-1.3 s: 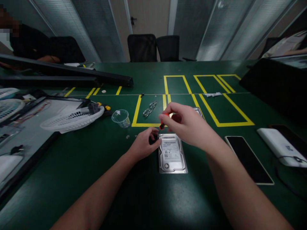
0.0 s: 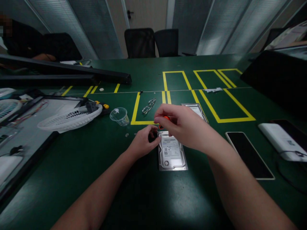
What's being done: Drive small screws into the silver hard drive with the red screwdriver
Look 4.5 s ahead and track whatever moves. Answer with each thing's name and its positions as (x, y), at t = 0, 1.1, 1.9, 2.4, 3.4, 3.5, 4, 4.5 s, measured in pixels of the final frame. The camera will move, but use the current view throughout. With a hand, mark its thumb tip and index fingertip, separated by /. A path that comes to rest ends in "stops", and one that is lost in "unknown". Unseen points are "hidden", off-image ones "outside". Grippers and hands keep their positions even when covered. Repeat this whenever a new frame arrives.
right hand: (156, 119)/(157, 125) (154, 121)/(156, 130) (157, 121)/(157, 127) (159, 116)/(152, 120) (158, 117)/(153, 125) (159, 115)/(153, 122) (158, 122)/(158, 123) (158, 117)/(151, 122)

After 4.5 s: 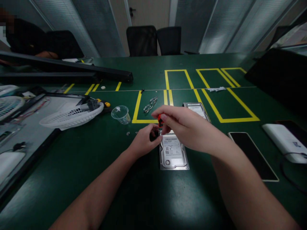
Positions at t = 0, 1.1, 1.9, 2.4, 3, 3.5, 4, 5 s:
right hand: (161, 115)/(153, 120) (159, 114)/(155, 120) (157, 111)/(157, 120) (160, 115)/(160, 117) (157, 117)/(167, 117) (161, 116)/(156, 114) stops

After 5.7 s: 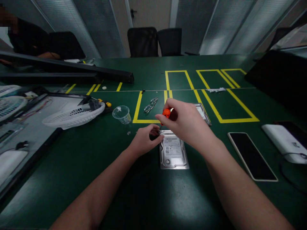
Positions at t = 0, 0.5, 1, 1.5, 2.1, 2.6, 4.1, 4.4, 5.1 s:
right hand: (157, 117)/(167, 117) (158, 109)/(156, 118) (159, 110)/(160, 116) (160, 109)/(168, 113) (157, 111)/(161, 114) (159, 110)/(155, 115) (158, 111)/(160, 119) (161, 109)/(163, 115) (161, 107)/(158, 114)

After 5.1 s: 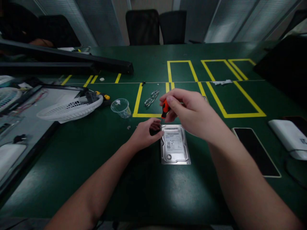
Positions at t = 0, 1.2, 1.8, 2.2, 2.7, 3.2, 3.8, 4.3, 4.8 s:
right hand: (164, 98)/(161, 106) (163, 106)/(172, 108) (161, 102)/(163, 108) (158, 106)/(160, 111) (162, 105)/(171, 111) (162, 100)/(162, 112) (164, 102)/(166, 99) (163, 101)/(165, 107) (159, 105)/(161, 113)

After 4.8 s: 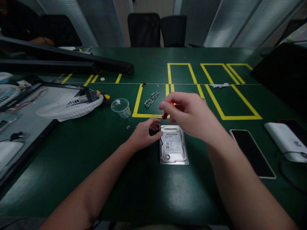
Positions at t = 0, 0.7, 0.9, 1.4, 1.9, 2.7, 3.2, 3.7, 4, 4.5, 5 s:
right hand: (159, 103)/(161, 112) (163, 105)/(163, 106) (160, 102)/(160, 110) (163, 101)/(169, 107) (166, 98)/(160, 103) (162, 100)/(159, 107) (161, 107)/(164, 107) (163, 102)/(162, 105) (162, 107)/(165, 107) (165, 97)/(161, 107) (160, 104)/(159, 109)

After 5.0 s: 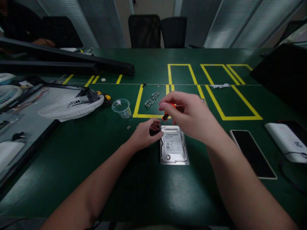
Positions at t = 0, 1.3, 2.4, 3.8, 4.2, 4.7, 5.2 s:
right hand: (161, 105)/(160, 110) (162, 101)/(160, 107) (161, 106)/(162, 109) (154, 108)/(162, 109) (155, 108)/(160, 115) (163, 99)/(156, 106) (159, 110)/(160, 109)

